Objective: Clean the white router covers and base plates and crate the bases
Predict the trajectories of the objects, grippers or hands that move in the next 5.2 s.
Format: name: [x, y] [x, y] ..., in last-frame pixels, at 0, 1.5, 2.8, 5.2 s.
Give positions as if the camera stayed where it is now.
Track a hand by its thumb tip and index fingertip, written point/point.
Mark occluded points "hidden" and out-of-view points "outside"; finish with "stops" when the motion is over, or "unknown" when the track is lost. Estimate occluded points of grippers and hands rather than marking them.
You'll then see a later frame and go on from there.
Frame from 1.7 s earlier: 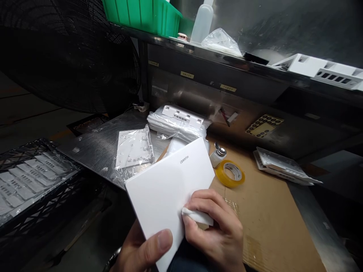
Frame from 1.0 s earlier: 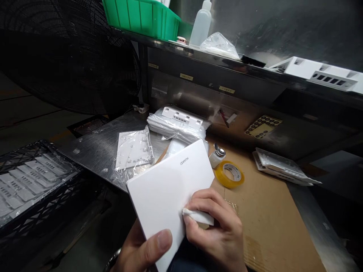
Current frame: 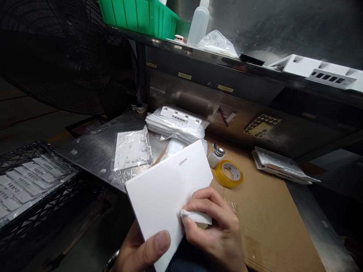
white Huawei router cover: [168, 197] [165, 198] [177, 189] hidden
small white cleaning block: [196, 217] [195, 217] [254, 197] [229, 173]
left hand: [164, 228]/[170, 191] [160, 221]/[162, 188] [124, 182]/[149, 170] unknown
right hand: [187, 212]/[184, 213] [185, 214]/[184, 210] [257, 192]/[251, 195] [231, 106]/[236, 106]

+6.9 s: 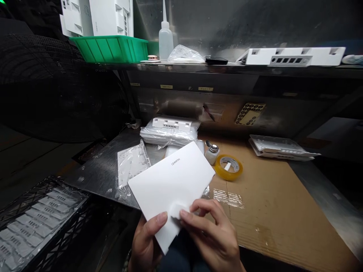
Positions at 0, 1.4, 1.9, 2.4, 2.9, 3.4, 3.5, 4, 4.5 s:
white Huawei router cover: [170, 190] [167, 194] [171, 193] [179, 190] [175, 192] [177, 193] stops
flat gray-white sanding pad: [178, 212] [174, 202] [170, 216] [259, 238] [175, 215] [177, 200] [177, 202] [177, 201] [289, 215]
left hand: [163, 209]/[161, 183] [147, 211]/[152, 187] [151, 206]/[159, 182] [138, 186]/[153, 178] [138, 193]/[153, 176] [141, 197]/[157, 184] [143, 197]/[158, 184] [144, 195]/[159, 181] [135, 182]/[159, 172]
right hand: [192, 216]/[183, 209] [186, 214]/[176, 209] [185, 218]/[176, 213] [260, 241]/[247, 207] [190, 220]/[183, 209] [189, 214]/[177, 206] [190, 214]/[178, 205] [187, 215]/[175, 208] [282, 219]/[267, 204]

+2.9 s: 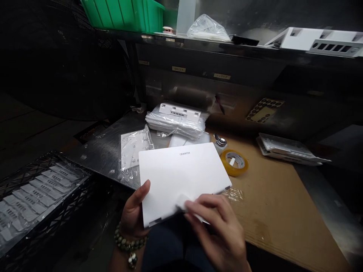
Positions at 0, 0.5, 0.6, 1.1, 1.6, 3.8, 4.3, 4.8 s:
white Huawei router cover: [183, 180] [183, 181] [183, 182] [183, 182] [186, 181] hidden [140, 139] [151, 135]
flat gray-white sanding pad: [183, 203] [185, 188] [185, 191] [184, 189] [303, 216] [265, 120] [234, 94] [227, 103]
left hand: [145, 177]/[161, 162] [147, 181]/[163, 170] [149, 181]/[164, 170] [150, 180]/[165, 167] [142, 165]/[168, 158] unknown
right hand: [198, 209]/[193, 198] [195, 203]/[186, 194] [196, 203]/[187, 194] [194, 204]/[184, 196] [294, 220]/[280, 203] [265, 117]/[263, 120] [232, 95]/[235, 92] [226, 99]/[226, 97]

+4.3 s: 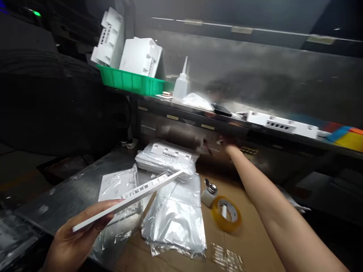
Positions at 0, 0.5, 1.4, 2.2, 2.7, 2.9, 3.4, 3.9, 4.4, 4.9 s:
white Huawei router cover: [132, 199] [145, 195] [159, 228] [165, 221] [169, 223] [172, 224] [171, 225] [170, 223] [165, 229] [168, 234]
small white cleaning block: [224, 212] [224, 212] [222, 208] [208, 236] [202, 249] [197, 250] [186, 253] outside outside outside
flat gray-white sanding pad: [220, 141] [215, 149] stops
left hand: [117, 209]/[117, 204] [121, 213]/[126, 205] [141, 240]/[144, 223] [146, 232]/[149, 215] [149, 235]/[151, 216] [153, 238]/[153, 217] [158, 242]/[157, 216] [158, 241]/[158, 213] [164, 247]/[147, 210] [166, 253]/[150, 211]
right hand: [218, 143]/[221, 141] [214, 147]/[214, 145] [222, 201]/[217, 200] [220, 244]/[212, 221] [211, 263]/[210, 241] [199, 264]/[205, 258] [186, 270]/[188, 258] outside outside outside

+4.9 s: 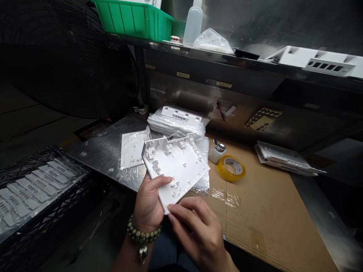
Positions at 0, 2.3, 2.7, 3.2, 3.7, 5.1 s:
white Huawei router cover: [176, 168] hidden [189, 195] [192, 183] [193, 194] [95, 236]
small white cleaning block: [170, 209] [238, 166] [207, 175] [188, 183] [230, 159] [231, 168]
right hand: [177, 213]/[171, 205] [238, 169]/[238, 164] [211, 182]/[210, 175] [199, 190]/[200, 181] [236, 167]/[237, 161] [164, 271]/[165, 254]

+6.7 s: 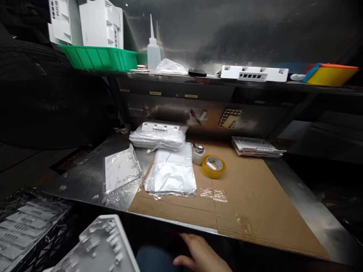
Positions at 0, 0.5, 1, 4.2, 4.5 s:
white Huawei router cover: hidden [217, 203] [236, 201] hidden [290, 188]
red air blow gun: [175, 237] [195, 234] [195, 234] hidden hidden
clear plastic bag: [171, 171] [171, 171] [174, 169] hidden [299, 198]
right hand: [175, 269]/[172, 241] [249, 205]/[236, 200] [270, 206]/[258, 199] unknown

